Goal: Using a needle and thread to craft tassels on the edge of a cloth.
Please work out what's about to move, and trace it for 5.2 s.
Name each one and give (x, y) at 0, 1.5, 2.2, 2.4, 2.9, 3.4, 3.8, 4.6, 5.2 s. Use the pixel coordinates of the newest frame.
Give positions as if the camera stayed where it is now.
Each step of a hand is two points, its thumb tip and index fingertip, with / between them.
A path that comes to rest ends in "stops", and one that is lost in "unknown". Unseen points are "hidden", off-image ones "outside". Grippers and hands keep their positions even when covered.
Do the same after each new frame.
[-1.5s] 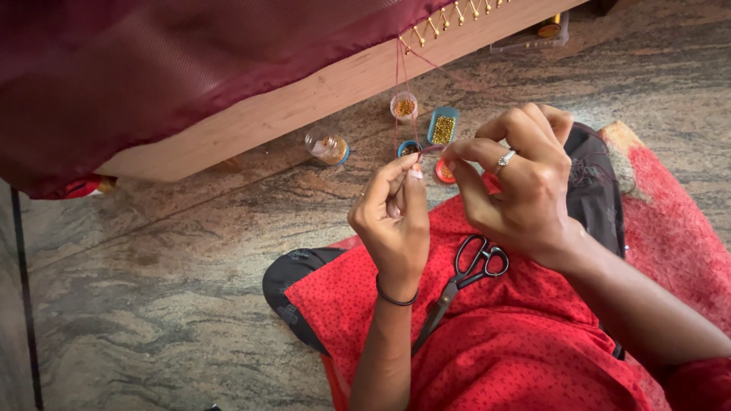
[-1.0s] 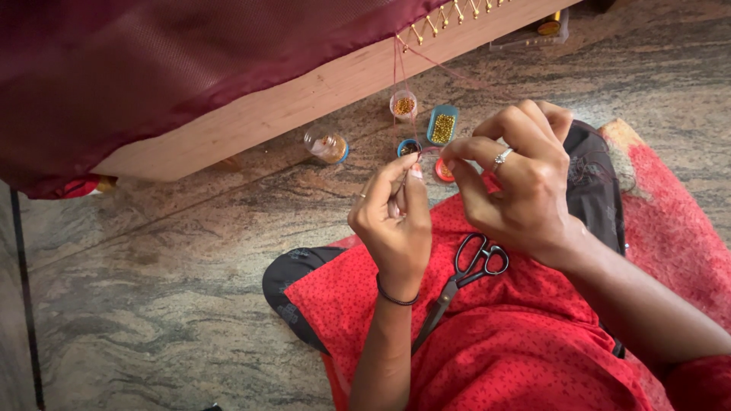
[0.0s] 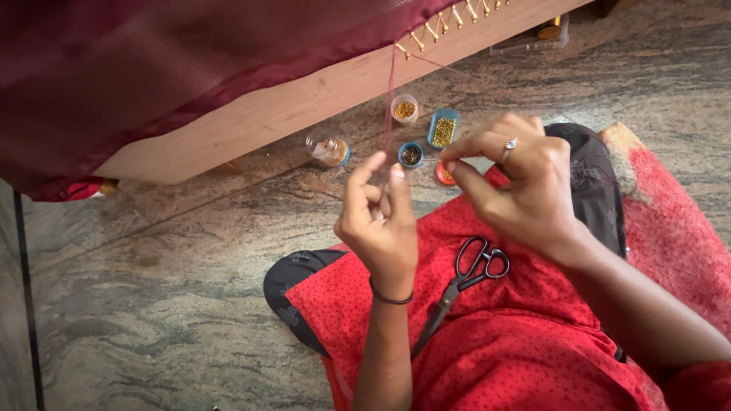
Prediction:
maroon thread: (389, 100) (409, 106) (408, 107) (408, 107) (408, 104) (405, 104) (406, 105) (407, 107) (412, 106)
left hand: (396, 171)/(381, 156) (416, 176)/(419, 167) (419, 176)/(422, 165) (420, 176)/(423, 164) (420, 175)/(420, 168) (412, 179)/(411, 168) (409, 177)/(407, 165) (413, 182)/(414, 170) (419, 179)/(421, 168)
right hand: (454, 163)/(448, 156) (450, 174)/(464, 178) (449, 171)/(461, 176) (448, 174)/(462, 178) (443, 174)/(459, 177) (443, 175)/(452, 171) (442, 173)/(455, 170) (453, 176)/(463, 175) (448, 176)/(464, 178)

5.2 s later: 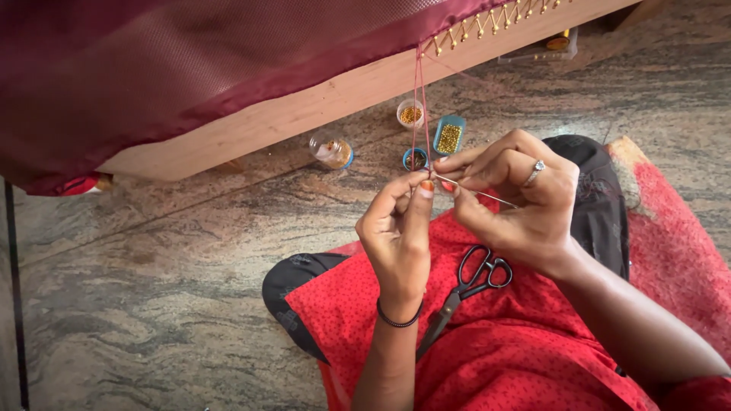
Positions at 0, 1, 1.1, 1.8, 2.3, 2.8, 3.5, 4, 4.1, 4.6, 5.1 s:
thin metal needle: (473, 191) (438, 171) (432, 172) (441, 169) (449, 166) (440, 169) stops
left hand: (424, 188)/(426, 176) (415, 190)/(414, 179) stops
right hand: (454, 186)/(471, 189) (452, 169)/(451, 161) (449, 173)/(448, 162) (446, 175)/(441, 171) (450, 172)/(446, 170) (456, 172)/(453, 165) (458, 173)/(453, 169) (455, 170)/(452, 168) (455, 172)/(452, 167) (453, 173)/(451, 168) (464, 165)/(464, 162)

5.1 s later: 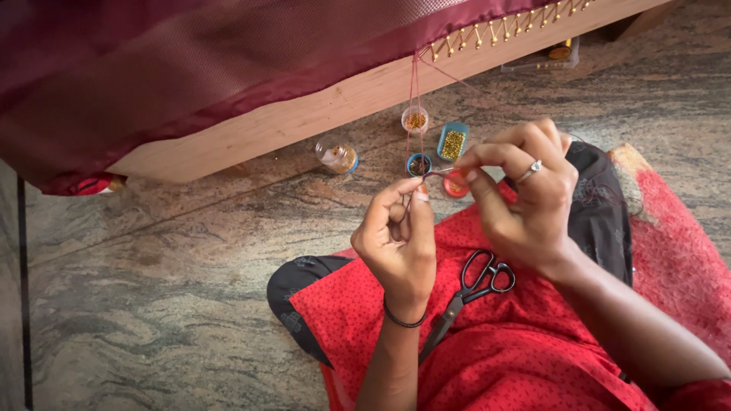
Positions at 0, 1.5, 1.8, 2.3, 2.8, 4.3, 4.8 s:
right hand: (467, 169)/(466, 166) (457, 172)/(455, 167) (456, 173)/(454, 168) (453, 174)/(451, 172) (453, 175)/(451, 171) (459, 172)/(455, 167) (465, 172)/(455, 166)

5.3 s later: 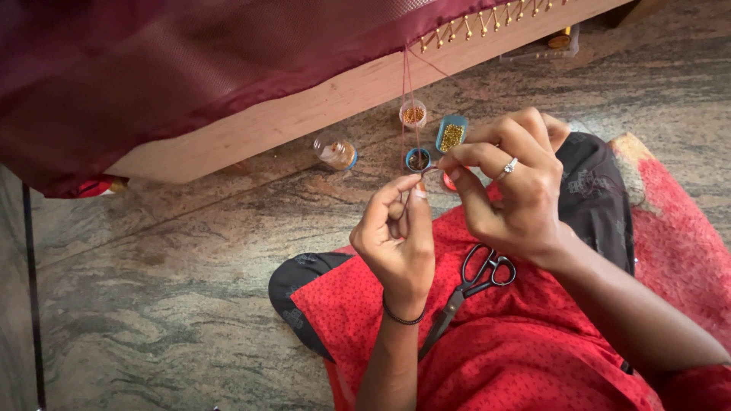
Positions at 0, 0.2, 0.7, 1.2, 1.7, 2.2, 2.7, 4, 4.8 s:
thin metal needle: (433, 168) (433, 168) (426, 166) (426, 166) (424, 169) (423, 168) (411, 174) (404, 179) (408, 174)
maroon thread: (409, 112) (409, 110) (404, 104) (406, 100) (406, 97) (409, 106) (401, 111) (393, 113) (394, 112)
left hand: (416, 191)/(414, 180) (415, 190)/(413, 178) (413, 187)/(411, 176) (414, 187)/(412, 176) (413, 187)/(411, 176) (399, 189)/(404, 173) (402, 193)/(393, 172) (392, 196)/(388, 189) (392, 189)/(391, 179)
right hand: (457, 167)/(449, 162) (454, 167)/(451, 162) (452, 167)/(443, 162) (442, 162)/(442, 160) (442, 166)/(439, 162) (439, 166)/(436, 160) (428, 182)/(427, 173) (418, 184)/(418, 176) (427, 180)/(423, 175)

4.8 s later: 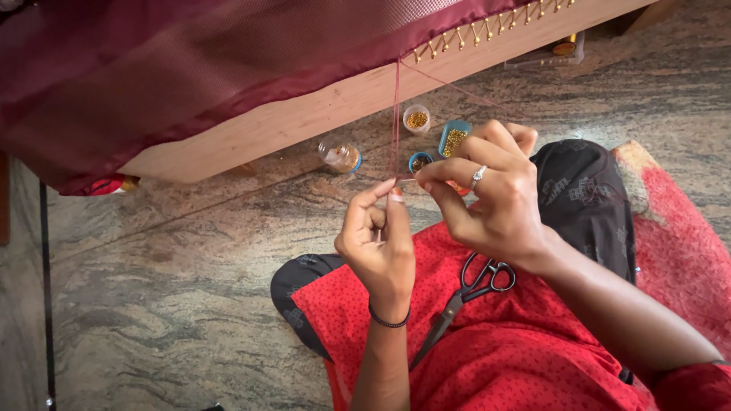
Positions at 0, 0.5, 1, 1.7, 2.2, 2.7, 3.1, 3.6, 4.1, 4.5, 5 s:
thin metal needle: (409, 179) (409, 180) (408, 180) (406, 180) (399, 181) (382, 182) (382, 187) (389, 182) (426, 148) stops
maroon thread: (396, 118) (397, 118) (396, 118) (396, 119) (393, 119) (381, 118) (380, 122) (389, 122) (412, 106) (415, 100) (418, 104)
left hand: (394, 194)/(393, 184) (397, 194)/(396, 184) (398, 193)/(397, 184) (395, 197)/(392, 180) (391, 200)/(387, 181) (377, 199)/(369, 189) (372, 205)/(370, 191) (382, 200)/(376, 191) (415, 190)/(415, 185) (425, 187)/(427, 196) (402, 162)/(417, 191)
right hand: (428, 185)/(423, 181) (425, 188)/(422, 183) (425, 188)/(422, 183) (423, 183)/(423, 180) (414, 187)/(420, 183) (402, 189)/(405, 181) (404, 190)/(399, 185) (408, 193)/(403, 181) (436, 160)/(455, 173) (440, 161)/(453, 169) (432, 157)/(460, 172)

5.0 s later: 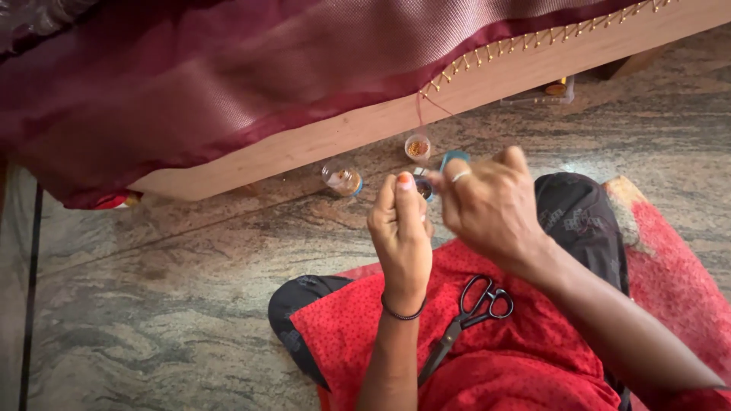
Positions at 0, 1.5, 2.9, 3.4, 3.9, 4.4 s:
thin metal needle: (421, 170) (444, 189) (459, 159) (438, 182) (434, 182) (430, 181)
maroon thread: (420, 128) (420, 118) (417, 103) (419, 129) stops
left hand: (404, 180)/(417, 208) (428, 149)/(436, 171) (417, 194)/(418, 183) stops
right hand: (432, 176)/(457, 191) (462, 199)/(460, 198) (469, 171)/(475, 156) (457, 186)/(453, 174) (452, 187)/(448, 174) (450, 184)/(443, 175)

